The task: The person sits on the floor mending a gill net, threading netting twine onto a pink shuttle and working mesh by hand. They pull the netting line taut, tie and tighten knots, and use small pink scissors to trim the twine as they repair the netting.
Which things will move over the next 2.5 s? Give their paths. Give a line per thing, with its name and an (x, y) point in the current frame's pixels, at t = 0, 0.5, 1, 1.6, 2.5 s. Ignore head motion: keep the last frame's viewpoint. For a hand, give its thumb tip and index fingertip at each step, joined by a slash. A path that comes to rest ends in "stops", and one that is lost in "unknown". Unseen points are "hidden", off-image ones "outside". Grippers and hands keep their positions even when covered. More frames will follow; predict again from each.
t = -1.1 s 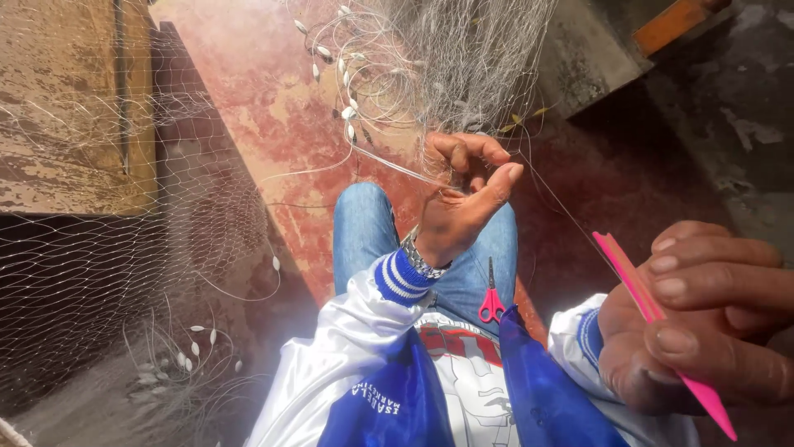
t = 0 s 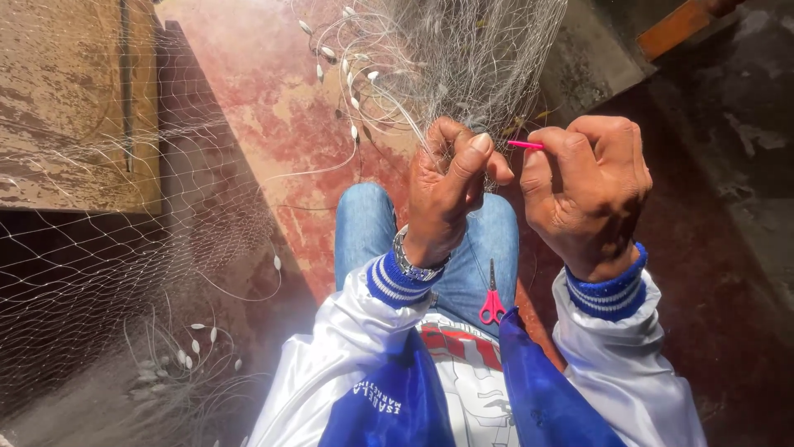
pink netting shuttle: (531, 145) (551, 164) (655, 136) (758, 132) (519, 225)
clear gill net with white floats: (465, 72) (465, 76) (449, 77) (449, 80) (440, 81)
left hand: (483, 138)/(469, 162) (484, 135)/(473, 154) (484, 161)/(446, 168) (483, 163)/(447, 166) (467, 142)/(464, 137)
right hand: (538, 145)/(538, 137) (537, 169)/(555, 131) (666, 148)/(650, 123) outside/(775, 97) (520, 233)/(492, 227)

